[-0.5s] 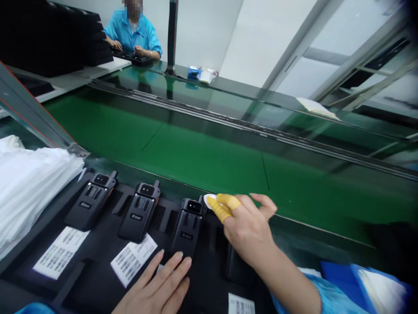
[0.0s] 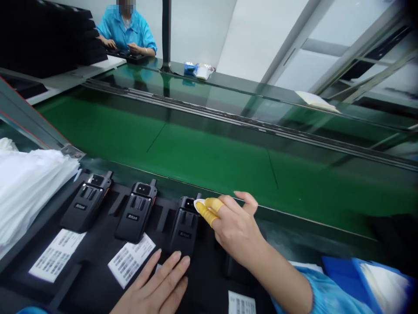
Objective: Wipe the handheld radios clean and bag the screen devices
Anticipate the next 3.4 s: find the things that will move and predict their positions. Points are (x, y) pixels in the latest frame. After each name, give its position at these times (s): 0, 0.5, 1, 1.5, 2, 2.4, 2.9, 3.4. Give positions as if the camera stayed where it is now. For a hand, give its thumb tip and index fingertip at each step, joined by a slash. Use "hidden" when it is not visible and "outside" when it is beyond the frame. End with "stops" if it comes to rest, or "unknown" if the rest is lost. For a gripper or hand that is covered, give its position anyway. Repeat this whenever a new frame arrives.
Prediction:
small white wiping cloth: (199, 204) (192, 207) (185, 198) (194, 228) (188, 237) (192, 236) (182, 237) (180, 233)
left hand: (189, 313)/(188, 282) (189, 313)/(189, 283) (189, 311)/(189, 281) outside/(189, 285) outside/(190, 286) outside/(190, 287) outside/(190, 286) outside/(190, 286)
right hand: (215, 212)/(206, 215) (204, 218)/(196, 218) (197, 207)/(194, 210) (213, 241)/(199, 240) (200, 252)/(197, 259) (205, 253)/(198, 255) (196, 253)/(193, 257) (192, 249)/(186, 248)

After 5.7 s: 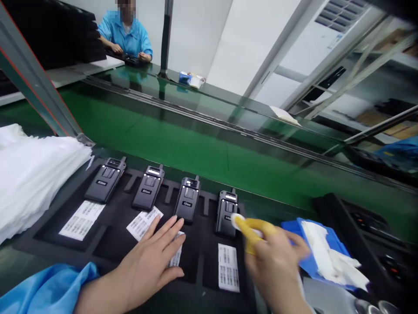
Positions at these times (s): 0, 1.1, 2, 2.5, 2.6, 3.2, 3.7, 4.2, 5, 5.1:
small white wiping cloth: (236, 221) (165, 175) (149, 174) (153, 176) (147, 174) (148, 175) (166, 173) (148, 170) (153, 178) (160, 175)
left hand: (176, 266)/(186, 239) (147, 258)/(154, 223) (143, 255)/(154, 225) (143, 251)/(155, 224) (143, 251)/(154, 224) (144, 248)/(154, 221) (144, 249)/(154, 222) (144, 243)/(152, 221) (143, 245)/(153, 222) (144, 249)/(154, 223)
right hand: (258, 240)/(243, 233) (180, 181)/(171, 184) (158, 174)/(158, 181) (163, 180)/(159, 186) (156, 179)/(156, 186) (157, 181)/(155, 187) (175, 175)/(174, 184) (157, 172)/(154, 177) (164, 179)/(164, 187) (168, 175)/(168, 184)

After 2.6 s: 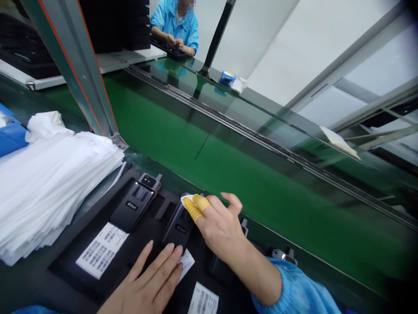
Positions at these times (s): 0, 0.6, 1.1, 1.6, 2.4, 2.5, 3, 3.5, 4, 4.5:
small white wiping cloth: (185, 200) (187, 202) (212, 207) (189, 196) (194, 208) (202, 205) (211, 200) (175, 227) (175, 230) (175, 227)
left hand: (171, 313)/(188, 274) (172, 309)/(187, 270) (173, 312)/(188, 272) (176, 306)/(185, 270) (173, 306)/(187, 271) (173, 311)/(188, 273) outside/(188, 271) outside/(184, 276) stops
right hand: (198, 212)/(194, 218) (200, 214)/(194, 220) (227, 216)/(220, 224) (201, 204)/(194, 206) (211, 217)/(206, 224) (216, 213)/(211, 220) (225, 210)/(217, 216) (189, 246)/(183, 245) (186, 247)/(181, 247) (185, 244)/(182, 249)

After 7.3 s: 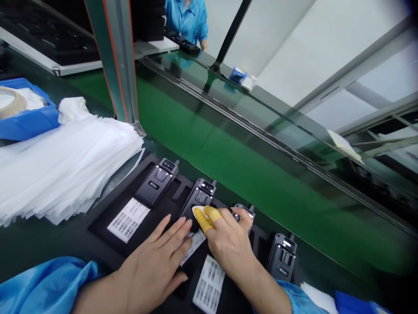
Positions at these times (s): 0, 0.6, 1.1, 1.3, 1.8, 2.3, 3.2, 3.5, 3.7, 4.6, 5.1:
small white wiping cloth: (197, 211) (192, 204) (229, 189) (213, 190) (224, 180) (173, 166) (161, 168) (159, 162) (170, 167) (163, 167) (158, 161)
left hand: (183, 270)/(194, 243) (184, 269)/(194, 243) (182, 265)/(196, 242) (183, 264)/(196, 242) (179, 265)/(195, 243) (146, 249)/(152, 217) (144, 238)/(152, 214) (144, 238)/(152, 214) (144, 239)/(153, 215) stops
right hand: (207, 221)/(200, 225) (205, 219)/(197, 219) (242, 201)/(231, 203) (226, 200)/(218, 202) (240, 192)/(230, 197) (187, 172)/(179, 175) (170, 172)/(160, 169) (171, 166)/(161, 164) (180, 170)/(173, 176) (173, 173)/(165, 173) (168, 165)/(162, 166)

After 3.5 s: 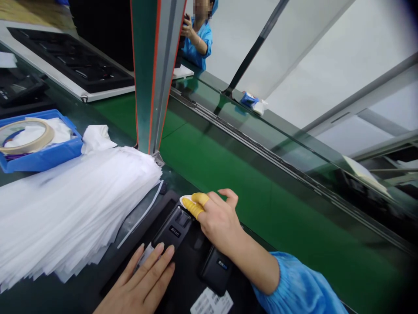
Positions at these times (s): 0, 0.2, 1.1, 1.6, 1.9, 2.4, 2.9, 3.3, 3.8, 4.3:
small white wiping cloth: (185, 201) (196, 207) (190, 208) (183, 199) (197, 211) (184, 206) (199, 212) (212, 213) (188, 200) (196, 226)
left hand: (167, 305)/(176, 269) (167, 307)/(178, 271) (168, 303)/(177, 270) (166, 304)/(180, 271) (163, 304)/(177, 272) (168, 307)/(178, 270) (169, 309)/(177, 272) (162, 302)/(177, 273) (166, 302)/(176, 271) outside/(177, 275)
right hand: (199, 207)/(187, 204) (209, 214)/(199, 218) (203, 219)/(192, 215) (195, 206)/(187, 205) (212, 219)/(199, 220) (196, 215)/(191, 219) (219, 220)/(210, 229) (229, 223)/(222, 230) (199, 208)/(191, 208) (212, 237)/(202, 245)

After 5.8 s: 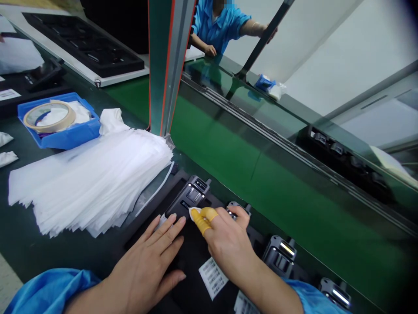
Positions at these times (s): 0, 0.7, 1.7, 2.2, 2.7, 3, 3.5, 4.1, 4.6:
small white wiping cloth: (194, 212) (191, 266) (187, 212) (186, 206) (220, 214) (218, 217) (195, 210) (222, 198) (196, 184)
left hand: (179, 269)/(187, 241) (179, 266)/(187, 250) (171, 259)/(185, 237) (170, 257)/(186, 234) (172, 257)/(186, 235) (173, 256)/(186, 235) (170, 256)/(185, 235) (175, 257)/(186, 235) (175, 254)/(185, 235)
right hand: (210, 223)/(203, 232) (194, 273)/(187, 249) (201, 220)/(192, 218) (198, 220)/(189, 224) (237, 229)/(225, 236) (237, 232)/(228, 239) (211, 222)/(203, 232) (240, 206)/(227, 210) (210, 193)/(205, 200)

